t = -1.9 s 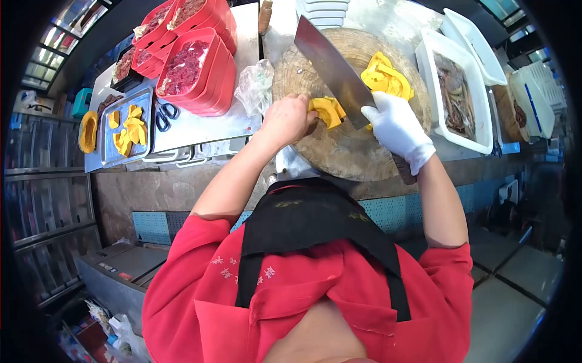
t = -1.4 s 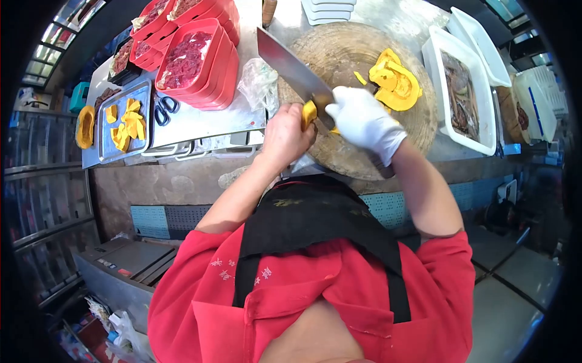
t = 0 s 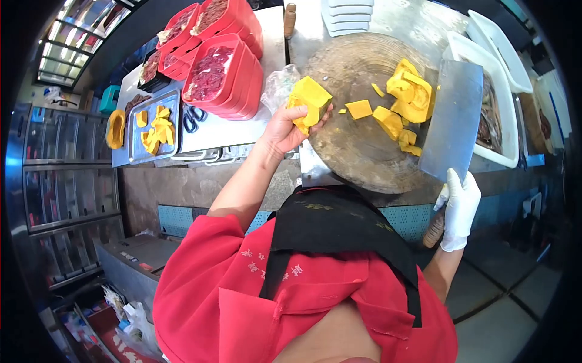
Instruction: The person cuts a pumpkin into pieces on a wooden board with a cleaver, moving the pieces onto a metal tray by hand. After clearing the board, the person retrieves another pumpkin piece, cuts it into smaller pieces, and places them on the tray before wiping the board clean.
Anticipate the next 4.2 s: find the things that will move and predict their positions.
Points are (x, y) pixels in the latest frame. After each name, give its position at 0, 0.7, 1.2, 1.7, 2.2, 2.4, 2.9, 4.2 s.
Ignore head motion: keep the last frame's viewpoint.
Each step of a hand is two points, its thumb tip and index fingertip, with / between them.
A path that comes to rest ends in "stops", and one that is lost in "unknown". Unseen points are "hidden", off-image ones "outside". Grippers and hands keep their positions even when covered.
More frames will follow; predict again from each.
steel cleaver: (452, 125) (328, 89) (352, 100) (386, 86) (476, 143) (476, 141) (350, 131) (464, 173)
yellow pumpkin chunk: (309, 102) (329, 134) (205, 146) hidden hidden hidden hidden hidden
small green-skinned pumpkin wedge: (388, 121) (388, 121) (388, 121) (388, 121) (384, 130) (385, 106) (196, 130) hidden
curved pumpkin slice: (403, 83) (403, 83) (403, 83) (403, 83) (403, 83) (403, 83) (403, 83) (391, 48)
left hand: (313, 113)/(318, 96) (331, 137)/(318, 124) (201, 143)/(199, 137) (147, 109)/(138, 116) (384, 135)/(404, 122) (393, 122)/(399, 103) (173, 134)/(186, 131) (381, 42)/(379, 29)
right hand: (451, 170)/(446, 176) (358, 139)/(367, 141) (374, 138)/(373, 143) (400, 144)/(398, 148) (463, 194)/(460, 200) (463, 195)/(459, 200) (386, 175)/(389, 180) (455, 225)/(451, 229)

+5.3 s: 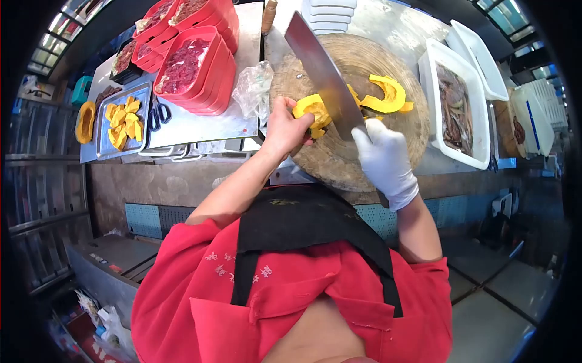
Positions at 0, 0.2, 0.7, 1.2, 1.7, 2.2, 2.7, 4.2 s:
steel cleaver: (327, 80) (344, 49) (326, 85) (311, 74) (315, 75) (400, 76) (399, 98) (312, 117)
curved pumpkin slice: (311, 109) (318, 109) (303, 116) (292, 116) (201, 121) hidden hidden hidden
pumpkin chunk with green rind: hidden hidden hidden hidden hidden (326, 105) (349, 108) (275, 102)
left hand: (311, 117)/(295, 108) (311, 118)/(294, 110) (301, 123)/(300, 111) (292, 122)/(283, 119) (192, 124)/(194, 120) (202, 81)/(200, 73) (344, 119)/(335, 101) (270, 97)/(268, 97)
right hand: (357, 129)/(365, 134) (358, 105)/(367, 110) (351, 129)/(354, 130) (327, 116)/(334, 121) (335, 113)/(333, 115) (400, 132)/(398, 137) (400, 156)/(398, 161) (340, 154)/(344, 158)

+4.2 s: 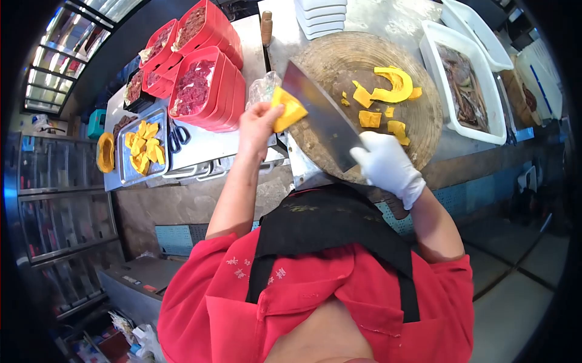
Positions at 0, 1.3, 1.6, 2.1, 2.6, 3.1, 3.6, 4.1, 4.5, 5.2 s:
steel cleaver: (324, 118) (332, 68) (409, 79) (423, 110) (419, 113) (391, 88) (462, 129) (469, 152) (423, 117) (331, 93)
pumpkin chunk with green rind: (286, 109) (336, 166) (351, 160) (348, 133) (362, 149) (163, 162) (147, 167) stops
C-shaped pumpkin slice: (399, 85) (399, 85) (399, 85) (399, 85) (399, 85) (399, 85) (399, 85) (396, 88) (343, 86) (328, 122)
left hand: (281, 105)/(279, 106) (332, 142)/(328, 132) (357, 163)/(351, 125) (336, 111)/(339, 92) (357, 162)/(362, 138) (151, 149)/(152, 154) (361, 78)/(368, 61) (392, 76)/(403, 67) (327, 75)/(330, 63) (311, 128)/(305, 118)
right hand: (356, 150)/(361, 153) (377, 118)/(384, 117) (430, 137)/(428, 140) (432, 165)/(430, 169) (431, 168)/(428, 175) (413, 142)/(409, 148) (454, 187)/(450, 194) (459, 201)/(456, 207) (432, 172)/(429, 174) (379, 134)/(388, 133)

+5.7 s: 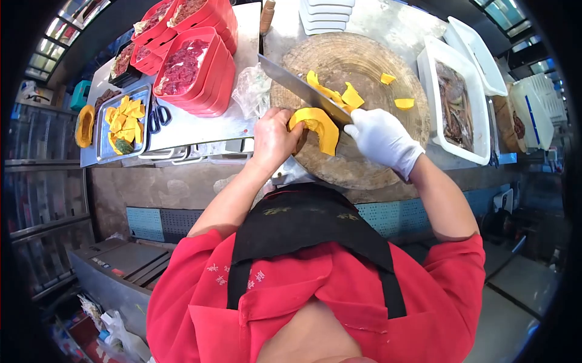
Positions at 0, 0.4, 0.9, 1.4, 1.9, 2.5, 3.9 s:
steel cleaver: (309, 91) (343, 95) (346, 101) (329, 111) (355, 68) (341, 78) (394, 73)
C-shaped pumpkin slice: (318, 123) (308, 141) (301, 138) (295, 129) (302, 114) (297, 116) (311, 120)
left hand: (299, 124)/(293, 114) (289, 136)/(286, 123) (279, 136)/(274, 125) (274, 135)/(265, 129) (302, 142)/(292, 146) (300, 120)/(282, 114) (309, 126)/(303, 114)
right hand: (350, 128)/(359, 127) (373, 130)/(383, 134) (379, 150)/(391, 156) (366, 148)/(376, 150) (377, 112)/(381, 119) (357, 104)/(359, 113) (415, 130)/(416, 137)

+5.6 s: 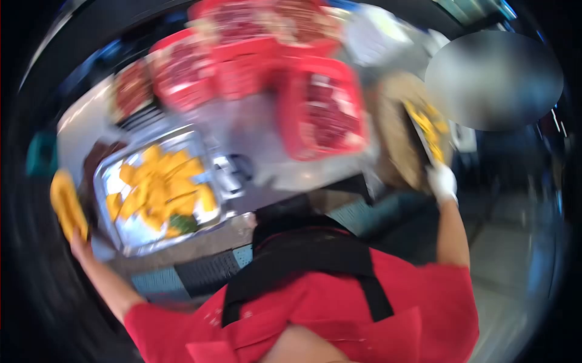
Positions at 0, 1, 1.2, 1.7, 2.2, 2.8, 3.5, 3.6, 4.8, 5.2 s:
steel cleaver: (420, 134) (464, 127) (462, 133) (514, 124) (437, 122) (441, 125) (453, 123) (454, 124) (423, 131) (470, 123)
large green-skinned pumpkin section: (68, 207) (456, 108) (459, 135) (447, 140) (448, 140) (451, 145) (429, 145) (437, 146) (424, 152) (424, 149)
left hand: (77, 226)/(76, 224) (428, 98)/(438, 85) (421, 141)/(438, 138) (418, 152)/(419, 126) (424, 149)/(425, 124) (437, 137)/(444, 122) (418, 122)/(411, 121) (427, 130)/(418, 124) (424, 151)/(403, 142) (424, 152)/(405, 142)
right hand: (428, 167)/(432, 169) (465, 153)/(463, 156) (463, 160)/(461, 163) (514, 137)/(511, 133) (446, 145)/(444, 145) (445, 140)/(441, 139) (457, 150)/(452, 147) (458, 152)/(453, 149) (435, 157)/(436, 152) (475, 154)/(474, 150)

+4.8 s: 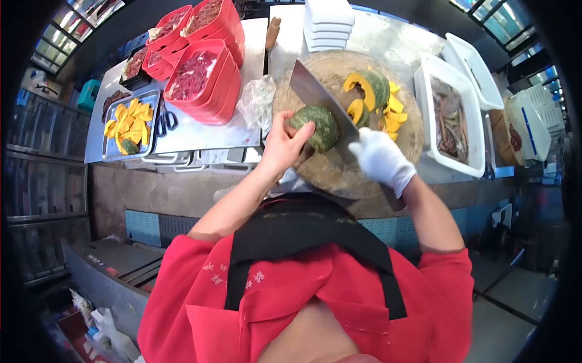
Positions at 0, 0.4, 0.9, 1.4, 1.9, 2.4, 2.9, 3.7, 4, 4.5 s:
steel cleaver: (326, 104) (349, 63) (317, 128) (330, 79) (308, 88) (378, 97) (397, 102) (364, 90) (323, 100) (337, 73)
large green-skinned pumpkin section: (314, 127) (319, 126) (304, 144) (305, 137) (288, 147) hidden hidden hidden hidden hidden
yellow pumpkin chunk: hidden hidden hidden hidden (311, 135) (306, 145) (115, 128) hidden hidden hidden
thick curved pumpkin slice: hidden hidden (340, 118) (340, 118) (340, 118) (340, 118) (340, 118) (321, 136) (316, 141) (321, 142)
left hand: (313, 126)/(294, 115) (317, 128)/(296, 115) (319, 146)/(289, 126) (291, 124)/(282, 112) (289, 154)/(281, 141) (308, 142)/(305, 135) (132, 116)/(122, 121) (313, 140)/(293, 139) (329, 154)/(303, 142) (293, 131)/(293, 120)
right hand: (351, 146)/(360, 141) (390, 128)/(392, 122) (349, 165)/(356, 163) (363, 128)/(369, 129) (349, 128)/(351, 125) (388, 148)/(385, 148) (395, 148)/(391, 149) (376, 146)/(375, 149) (341, 136)/(348, 139) (360, 118)/(365, 120)

